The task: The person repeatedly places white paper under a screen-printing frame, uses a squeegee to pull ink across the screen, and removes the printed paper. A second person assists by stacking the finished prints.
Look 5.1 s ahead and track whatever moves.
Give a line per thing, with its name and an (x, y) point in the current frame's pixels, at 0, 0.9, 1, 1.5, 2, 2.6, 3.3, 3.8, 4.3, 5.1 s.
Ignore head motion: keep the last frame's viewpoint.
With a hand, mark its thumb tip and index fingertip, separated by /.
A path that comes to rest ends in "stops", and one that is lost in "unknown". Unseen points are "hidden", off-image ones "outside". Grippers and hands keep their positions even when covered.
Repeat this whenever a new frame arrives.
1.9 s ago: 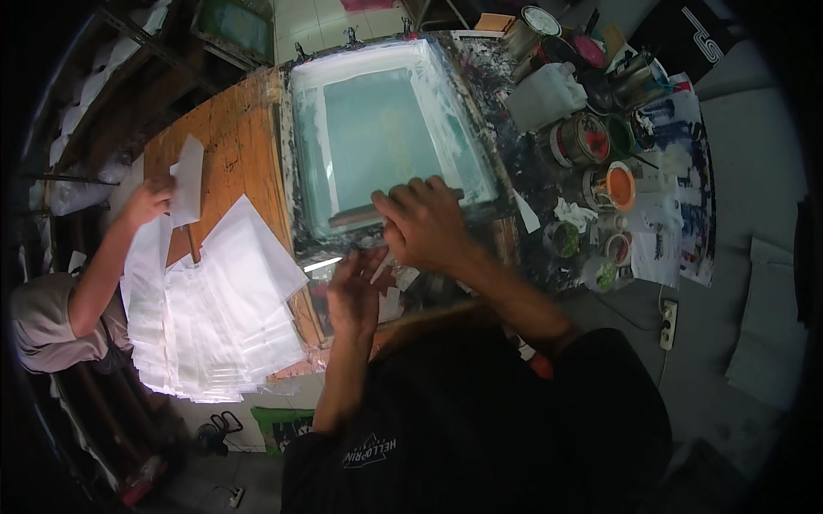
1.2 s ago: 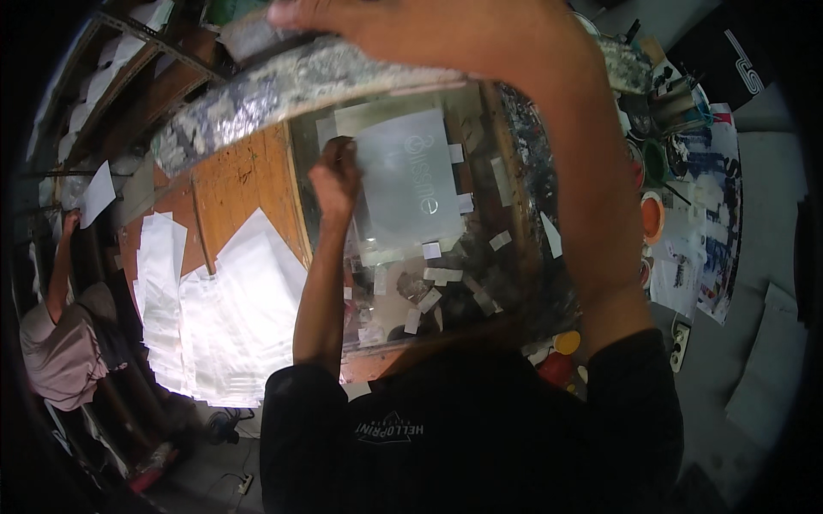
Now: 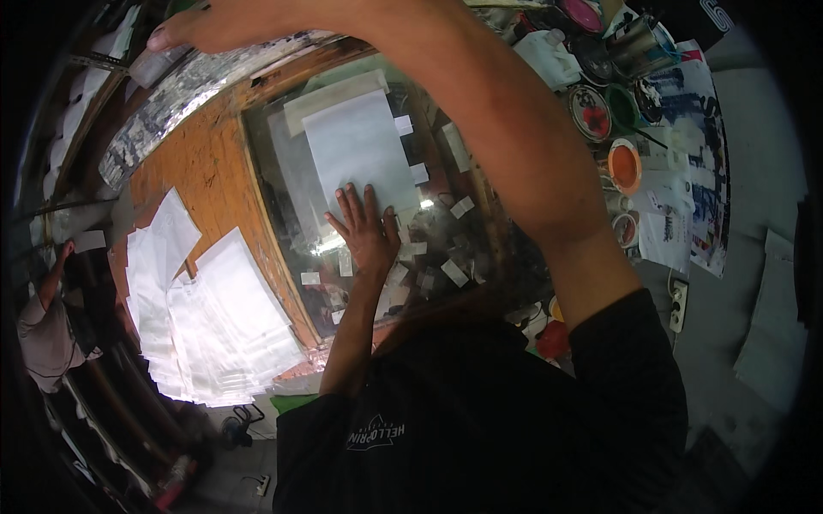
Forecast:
screen-printing frame with green mesh: (283, 45) (356, 138) (355, 135) (359, 140) (336, 140) (254, 54) (294, 34) (270, 48) (264, 43) (351, 136)
wooden squeegee: (180, 45) (370, 201) (365, 189) (336, 81) (351, 206) hidden hidden hidden hidden (359, 176)
white sheet: (360, 152) hidden hidden hidden hidden (369, 163) (178, 231) stops
white sheet: hidden hidden hidden hidden hidden hidden (224, 338) (211, 263) (356, 141) hidden
left hand: (387, 211)/(368, 189) (335, 252)/(356, 250) (334, 251)/(356, 249) (334, 252)/(357, 252) (312, 270)/(315, 264) (317, 132)/(311, 128) (258, 325)/(233, 336) (317, 220)/(293, 203) (383, 195)/(357, 173) (332, 266)/(336, 244)
right hand: (201, 14)/(230, 11) (377, 205)/(347, 182) (372, 194)/(342, 171) (343, 91)/(318, 69) (336, 227)/(312, 187) (158, 2)/(261, 9) outside (188, 6)/outside outside/(245, 10) (357, 180)/(338, 156)

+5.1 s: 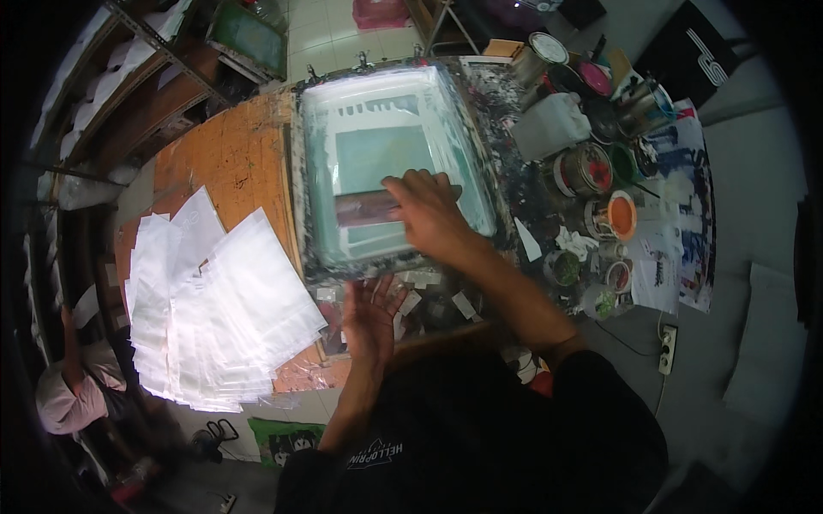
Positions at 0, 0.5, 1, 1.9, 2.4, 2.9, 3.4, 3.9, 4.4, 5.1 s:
screen-printing frame with green mesh: (392, 167) (379, 174) (387, 175) (363, 95) (330, 65) (345, 86) (374, 72) (379, 95) (386, 177) (385, 177)
wooden squeegee: (396, 203) (371, 122) (396, 250) (319, 50) (310, 46) (301, 41) (291, 37) (312, 58) (393, 227) (372, 127)
white sheet: hidden hidden hidden (387, 170) (184, 239) stops
white sheet: hidden hidden hidden hidden hidden (352, 184) (385, 187) (389, 187) hidden hidden
left hand: (356, 283)/(360, 265) (365, 286)/(375, 282) (364, 285)/(372, 278) (335, 159)/(331, 151) (192, 268)/(176, 274) (402, 217)/(386, 192) (406, 236)/(389, 212) (403, 242)/(386, 218) (356, 276)/(365, 272) (355, 278)/(363, 273)
right hand: (393, 206)/(381, 182) (379, 124)/(365, 120) (410, 267)/(389, 249) (303, 48)/(373, 61) (301, 18)/(358, 13) (301, 39)/(368, 41) (313, 14)/(349, 26) (310, 52)/(352, 55) (398, 234)/(379, 207) (378, 132)/(357, 110)

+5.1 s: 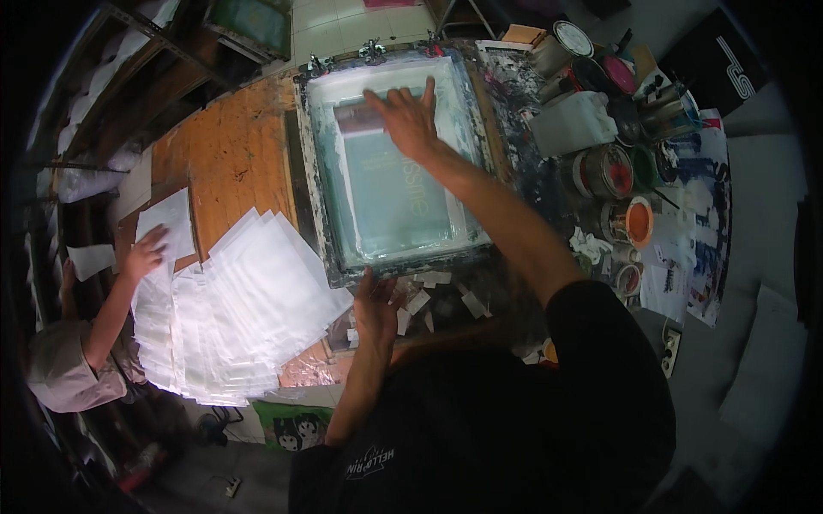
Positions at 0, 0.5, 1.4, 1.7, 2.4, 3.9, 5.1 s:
screen-printing frame with green mesh: (396, 167) (399, 165) (341, 55) (350, 58) (397, 63) (396, 164) (385, 83)
wooden squeegee: (383, 114) (410, 237) hidden hidden (307, 11) (400, 189) (322, 31)
white sheet: hidden hidden (345, 188) (207, 247) stops
white sheet: hidden hidden hidden (292, 280) (407, 173) hidden (408, 178)
left hand: (364, 273)/(371, 266) (358, 282)/(372, 279) (280, 184)/(277, 181) (276, 280)/(246, 280) (414, 224)/(399, 199) (376, 282)/(385, 274) (352, 149)/(351, 143)
right hand: (390, 119)/(368, 95) (408, 244)/(387, 217) outside (325, 1)/outside outside/(383, 17) (413, 203)/(391, 187) (307, 21)/(398, 48)

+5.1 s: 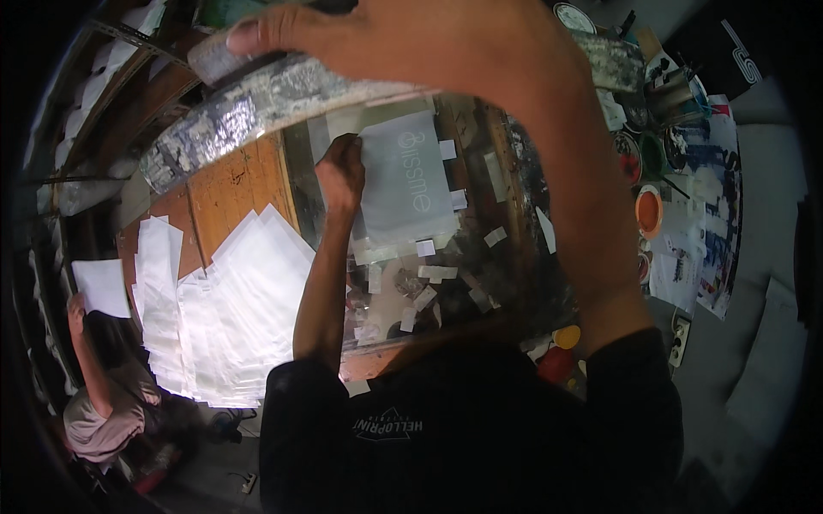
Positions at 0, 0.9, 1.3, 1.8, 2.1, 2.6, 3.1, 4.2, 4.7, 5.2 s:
screen-printing frame with green mesh: (366, 84) (358, 76) (356, 49) (351, 86) (400, 165) (390, 158) (393, 158) (375, 79) (324, 61) (380, 84)
wooden squeegee: (289, 32) hidden hidden (254, 58) (406, 229) (403, 214) (376, 89) (315, 12) outside (277, 31)
white sheet: (405, 173) (194, 258) stops
white sheet: hidden (371, 171) (395, 169) (392, 185) hidden hidden hidden (404, 177) (205, 268) (205, 268)
white sheet: hidden hidden hidden hidden hidden hidden hidden hidden (304, 264) (392, 164)
left hand: (346, 146)/(344, 140) (432, 202)/(420, 173) (416, 220)/(396, 195) (415, 235)/(393, 208) (361, 288)/(366, 264) (365, 270)/(375, 260) (366, 270)/(379, 265) (348, 143)/(349, 137) (286, 281)/(257, 275) (425, 205)/(407, 178)
right hand: (270, 23)/(379, 42) (267, 22)/(378, 26) outside (285, 36)/(344, 30) (395, 237)/(387, 204) (408, 216)/(379, 195) (378, 103)/(356, 76) (307, 17)/(346, 11) (290, 1)/outside (306, 14)/(338, 31)

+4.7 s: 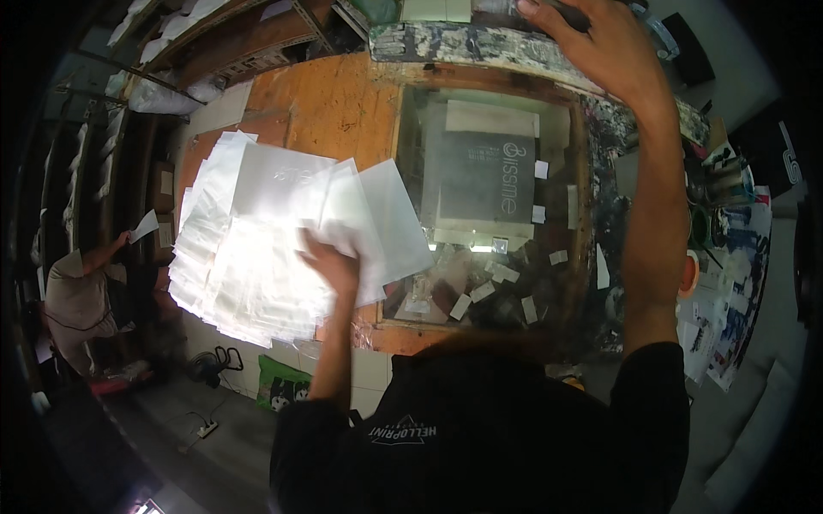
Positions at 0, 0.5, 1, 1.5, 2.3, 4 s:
screen-printing frame with green mesh: (527, 54) (552, 86) (543, 80) (498, 162) (494, 162) (520, 66)
wooden squeegee: (547, 10) (510, 19) (507, 16) (502, 138) (490, 235) (536, 22)
white sheet: (390, 221) (489, 164) (493, 175) hidden hidden (284, 189)
left hand: (359, 234)/(335, 217) (509, 211)/(501, 183) (495, 231)/(489, 203) (453, 256)/(459, 255) (450, 258)/(460, 254) (389, 257)/(377, 234)
right hand: (530, 7)/(545, 3) (532, 20)/(538, 40) (535, 37)/(544, 54) (512, 149)/(500, 133) (494, 248)/(481, 226) (521, 22)/(541, 24)

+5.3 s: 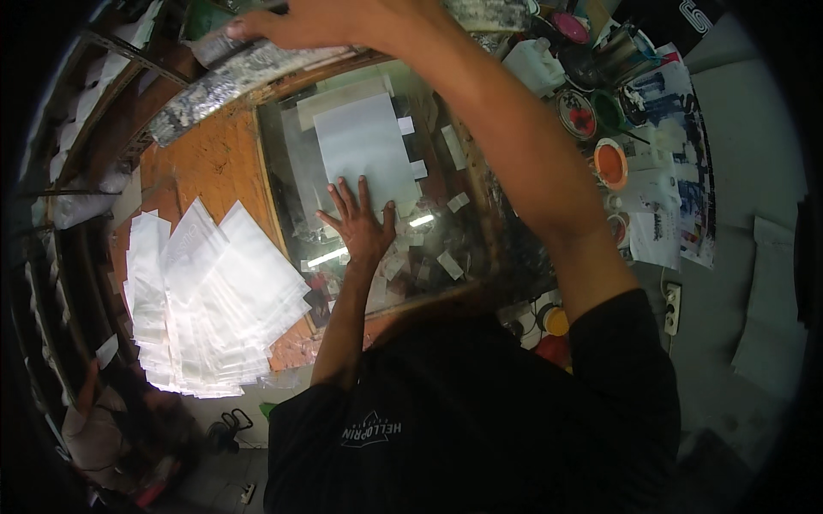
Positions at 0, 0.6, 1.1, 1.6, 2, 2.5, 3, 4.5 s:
screen-printing frame with green mesh: (321, 58) (362, 138) (359, 143) (363, 140) (344, 104) (291, 24) (283, 21) (297, 33)
wooden squeegee: (251, 32) (374, 193) (348, 132) (370, 180) (334, 108) (304, 41) outside (229, 17)
white sheet: (364, 152) hidden hidden hidden hidden (364, 153) (219, 167) (219, 167)
white sheet: hidden hidden hidden hidden hidden hidden (258, 266) (363, 152)
left hand: (387, 204)/(360, 179) (334, 239)/(352, 239) (333, 245)/(350, 244) (334, 248)/(351, 246) (279, 203)/(281, 183) (313, 130)/(312, 128) (173, 187)/(163, 194) (390, 206)/(371, 181)
right hand: (250, 21)/(297, 22) (381, 197)/(356, 172) (360, 133)/(334, 115) (377, 180)/(350, 162) (308, 139)/(311, 81) outside outside outside

